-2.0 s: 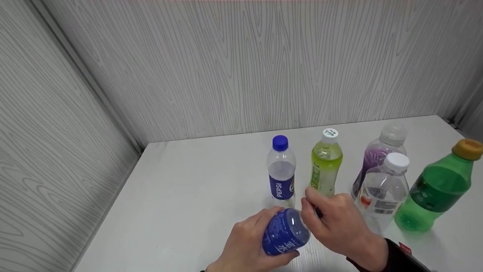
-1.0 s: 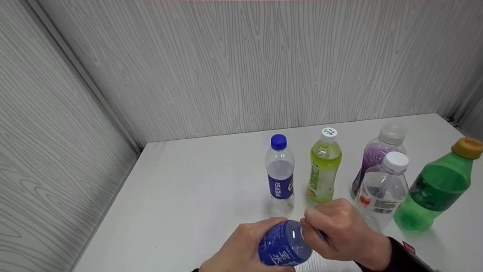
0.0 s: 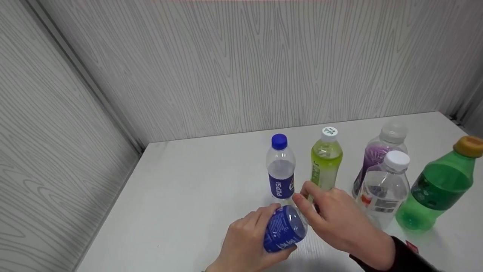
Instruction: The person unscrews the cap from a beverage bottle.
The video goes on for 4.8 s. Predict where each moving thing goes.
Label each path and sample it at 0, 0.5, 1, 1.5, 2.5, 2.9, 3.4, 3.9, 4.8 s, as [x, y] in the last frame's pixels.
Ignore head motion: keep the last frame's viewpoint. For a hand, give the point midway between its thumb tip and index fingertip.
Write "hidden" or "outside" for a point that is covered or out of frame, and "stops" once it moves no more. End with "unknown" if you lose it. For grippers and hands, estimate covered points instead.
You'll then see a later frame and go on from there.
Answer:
white bottle cap with blue top: [313, 209] [312, 209] [315, 214] [313, 209] [313, 214] [315, 222] [312, 210] [313, 214] [315, 209]
right hand: [294, 196] [300, 197] [301, 206] [295, 197] [299, 204] [296, 212] [293, 200] [298, 205] [295, 196]

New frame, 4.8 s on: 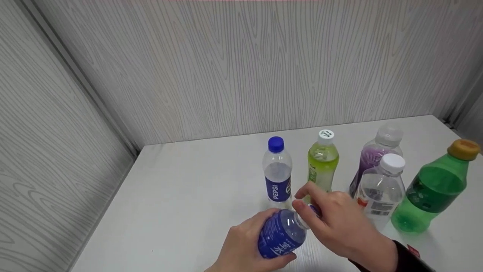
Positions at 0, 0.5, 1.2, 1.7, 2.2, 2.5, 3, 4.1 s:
white bottle cap with blue top: [312, 212] [313, 215] [314, 216] [313, 219] [313, 226] [313, 218] [310, 216] [310, 222]
right hand: [292, 199] [298, 207] [291, 201] [293, 209] [296, 215] [291, 207] [293, 206] [290, 213]

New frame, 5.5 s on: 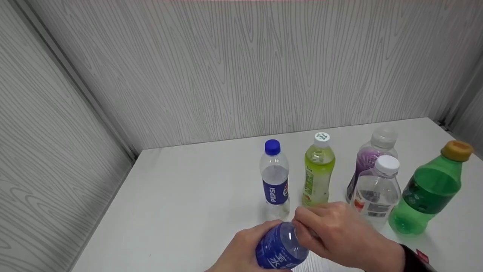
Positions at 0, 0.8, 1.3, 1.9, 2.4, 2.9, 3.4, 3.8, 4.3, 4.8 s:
clear Pocari Sweat bottle with blue label: [277, 248] [278, 242] [276, 248] [278, 242] [277, 244] [277, 246] [278, 242] [277, 244] [277, 245] [260, 226]
white bottle cap with blue top: hidden [309, 221] [309, 230] [310, 220] [309, 223] [308, 227] [311, 220] [312, 222] [314, 221] [321, 209]
left hand: [289, 238] [287, 233] [289, 239] [286, 234] [288, 235] [288, 236] [286, 232] [288, 235] [288, 235] [268, 215]

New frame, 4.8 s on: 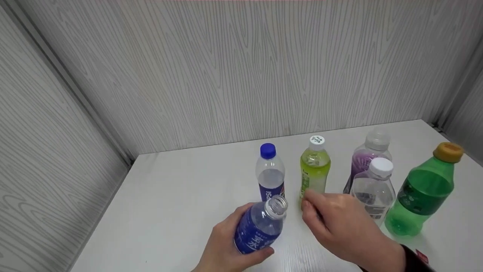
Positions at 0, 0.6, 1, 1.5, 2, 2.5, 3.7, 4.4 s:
clear Pocari Sweat bottle with blue label: [256, 230] [231, 212] [232, 212] [233, 213] [233, 213] [234, 214] [256, 227] [261, 232]
white bottle cap with blue top: [317, 212] [287, 235] [279, 244] hidden hidden hidden [280, 261] [280, 261]
left hand: [264, 219] [238, 201] [237, 201] [238, 201] [239, 202] [240, 202] [262, 215] [268, 221]
right hand: [303, 206] [272, 232] [270, 245] [271, 255] [271, 262] [268, 268] [277, 199] [271, 207]

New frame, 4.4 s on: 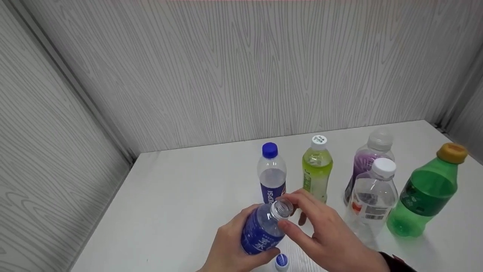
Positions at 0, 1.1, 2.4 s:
clear Pocari Sweat bottle with blue label: [262, 231] [233, 206] [221, 199]
left hand: [269, 220] [236, 195] [217, 186]
right hand: [273, 207] [233, 186] [212, 171]

